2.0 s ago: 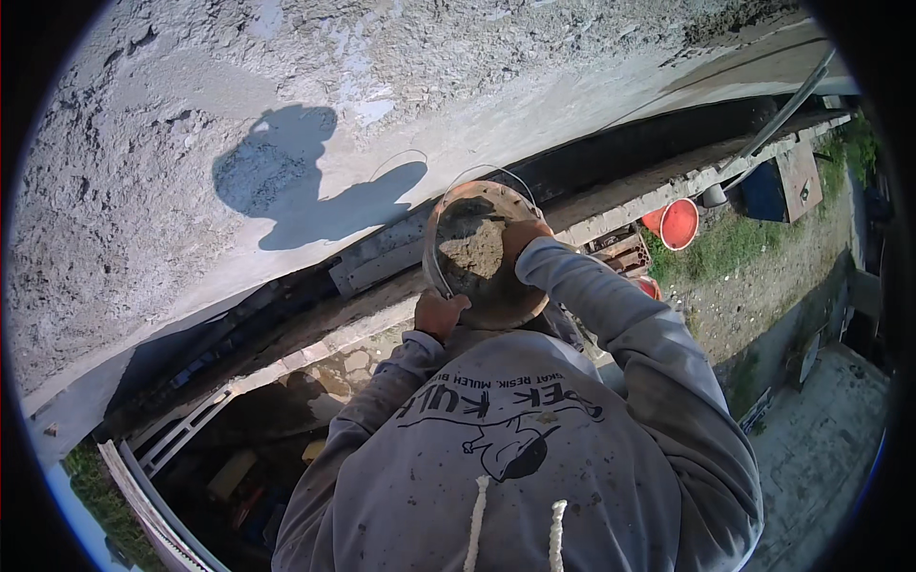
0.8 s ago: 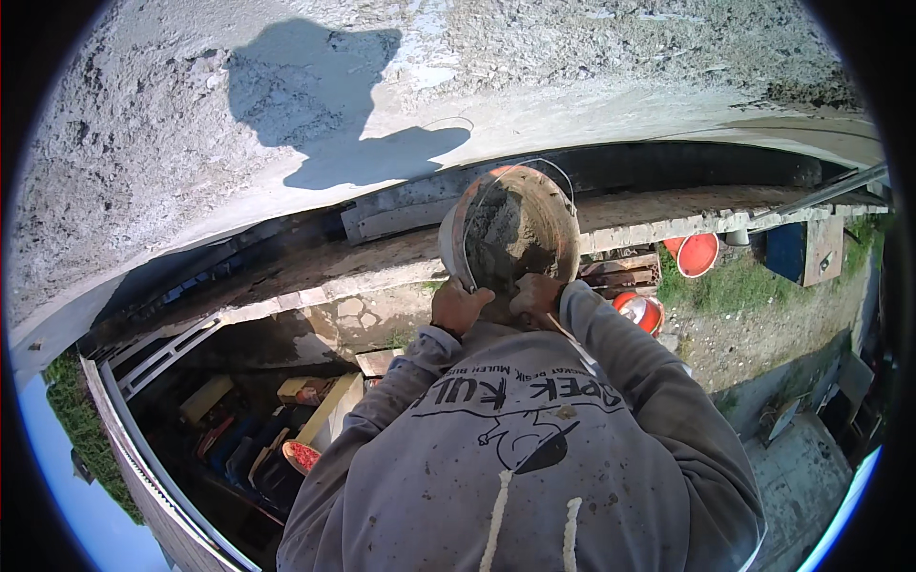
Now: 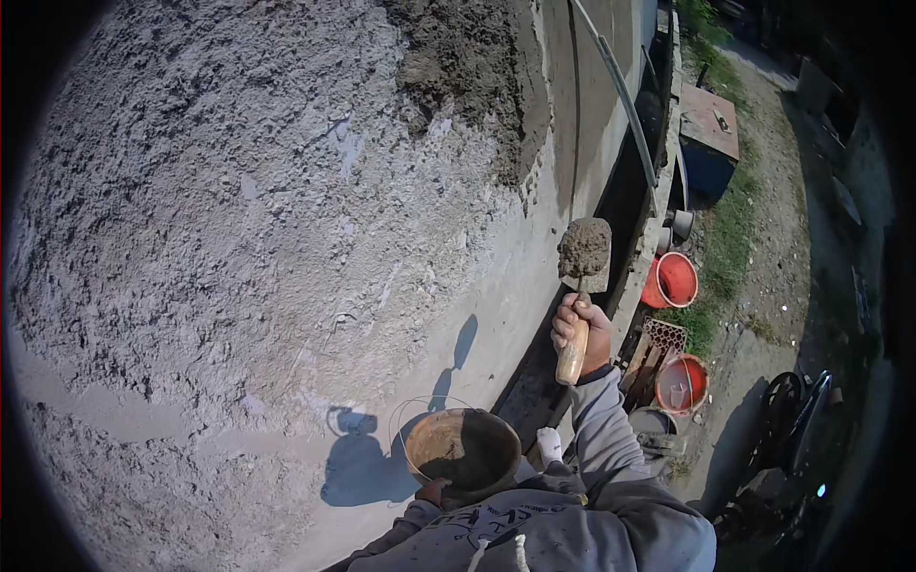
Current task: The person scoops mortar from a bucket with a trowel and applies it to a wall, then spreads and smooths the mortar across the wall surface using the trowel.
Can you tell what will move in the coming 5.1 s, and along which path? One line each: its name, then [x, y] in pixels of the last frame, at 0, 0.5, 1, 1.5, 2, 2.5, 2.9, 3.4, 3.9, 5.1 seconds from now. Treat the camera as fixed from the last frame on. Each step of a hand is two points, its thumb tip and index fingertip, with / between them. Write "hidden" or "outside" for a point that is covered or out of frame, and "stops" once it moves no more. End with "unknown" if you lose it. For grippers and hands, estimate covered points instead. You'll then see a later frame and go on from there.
mortar-stained bucket with wire handle: [462, 453] [475, 453] [497, 457] [508, 447] [504, 448] [476, 454] [477, 443] [480, 451] [469, 449] [513, 453]
steel trowel with wooden handle: [581, 286] [488, 160] [520, 397] [542, 454] [561, 467] [511, 487] [492, 454] [591, 316] [703, 230] [535, 430]
left hand: [449, 488]/[451, 481] [457, 490]/[456, 484] [479, 485]/[472, 487] [496, 468]/[485, 468] [499, 464]/[491, 463] [481, 490]/[469, 484] [460, 484]/[459, 486] [463, 492]/[457, 482] [452, 501]/[446, 485] [494, 471]/[487, 469]
right hand: [584, 306]/[576, 304] [484, 217]/[501, 210] [532, 432]/[536, 416] [552, 419]/[555, 418] [589, 474]/[590, 473] [527, 503]/[528, 499] [501, 471]/[504, 471] [587, 328]/[574, 327] [669, 206]/[671, 215] [551, 441]/[554, 438]

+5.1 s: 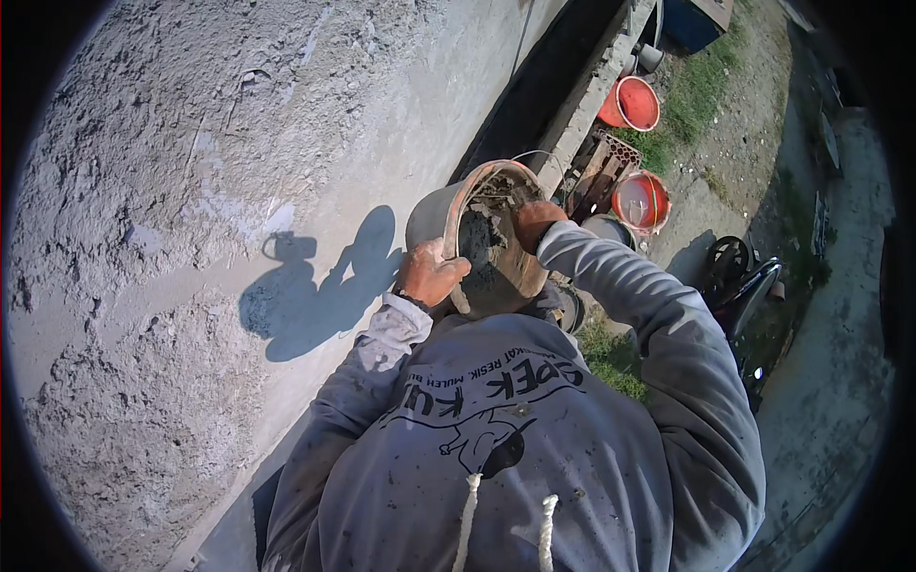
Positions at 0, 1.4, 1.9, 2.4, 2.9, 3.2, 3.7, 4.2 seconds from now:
mortar-stained bucket with wire handle: [482, 239] [469, 236] [436, 250] [392, 260] [407, 276] [450, 279] [492, 229] [505, 243]
steel trowel with wooden handle: [501, 214] [473, 286] [489, 202] [641, 85] outside [398, 133] [526, 196] [533, 279]
left hand: [461, 263]/[451, 262] [443, 282]/[441, 279] [410, 291]/[413, 287] [374, 308]/[369, 306] [402, 334]/[398, 324] [423, 309]/[429, 304] [458, 255]/[450, 252] [484, 263]/[478, 259]
right hand: [522, 228]/[524, 225] [487, 316]/[486, 314] [498, 235]/[495, 240] [639, 87]/[634, 85] [388, 43]/[405, 35] [401, 195]/[411, 171] [560, 227]/[562, 223] [569, 292]/[565, 289]

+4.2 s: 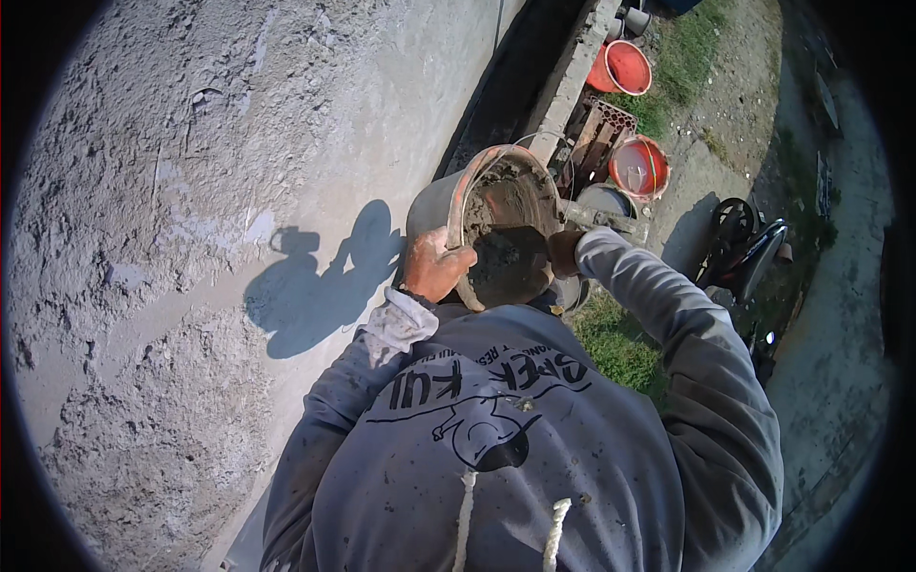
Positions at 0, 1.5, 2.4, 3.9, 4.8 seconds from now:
mortar-stained bucket with wire handle: [492, 229] [440, 220] [392, 238] [515, 192] [574, 102]
steel trowel with wooden handle: [530, 260] [477, 250] [727, 68] [519, 76] [557, 94]
left hand: [471, 252]/[465, 247] [390, 276]/[392, 266] [374, 287]/[362, 281] [485, 198]/[472, 197] [410, 87]/[399, 82]
right hand: [567, 272]/[564, 269] [503, 278]/[503, 282] [710, 51]/[702, 50] [518, 111]/[528, 99] [558, 115]/[565, 111]

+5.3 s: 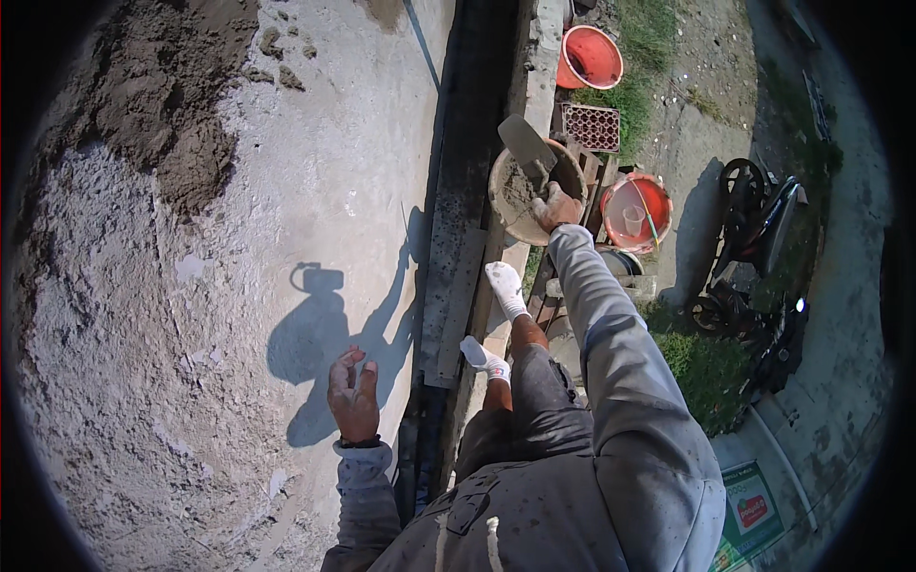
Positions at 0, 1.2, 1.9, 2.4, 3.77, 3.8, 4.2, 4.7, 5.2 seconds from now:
steel trowel with wooden handle: [537, 169] [238, 186] [173, 21] hidden [108, 146] [111, 123] [140, 33] outside [181, 63]
right hand: [542, 204]/[554, 192] [237, 239]/[237, 222] [172, 60]/[177, 52] unknown

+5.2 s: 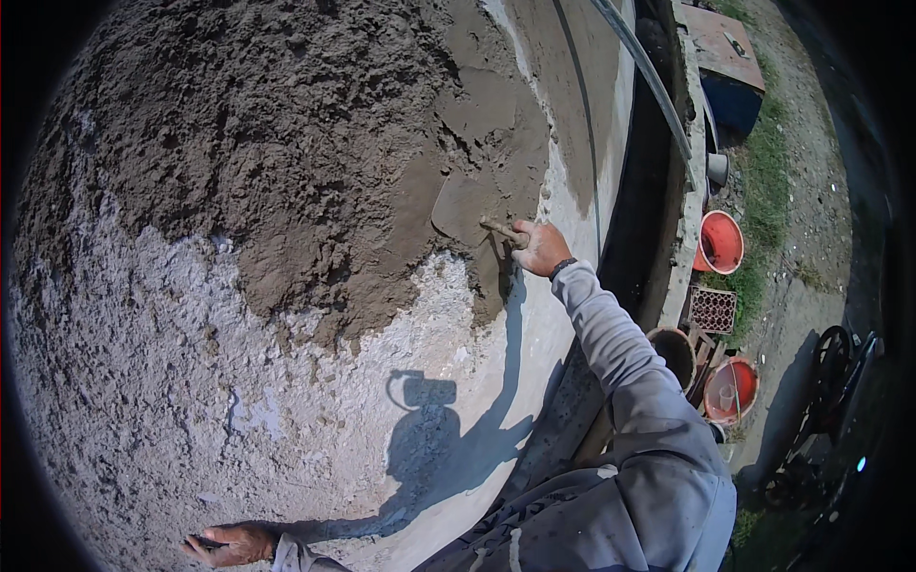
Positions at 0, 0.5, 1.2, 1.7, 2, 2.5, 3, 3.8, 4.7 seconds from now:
steel trowel with wooden handle: [482, 222] [536, 186] [432, 79] [481, 7] [520, 65] [495, 43] [531, 30] outside [243, 38]
right hand: [522, 251]/[520, 229] [534, 225]/[534, 228] [481, 132]/[487, 120] [501, 60]/[509, 62] [522, 102]/[530, 104] [513, 91]/[518, 95] [533, 19]/[534, 28] outside [330, 76]/[356, 56]

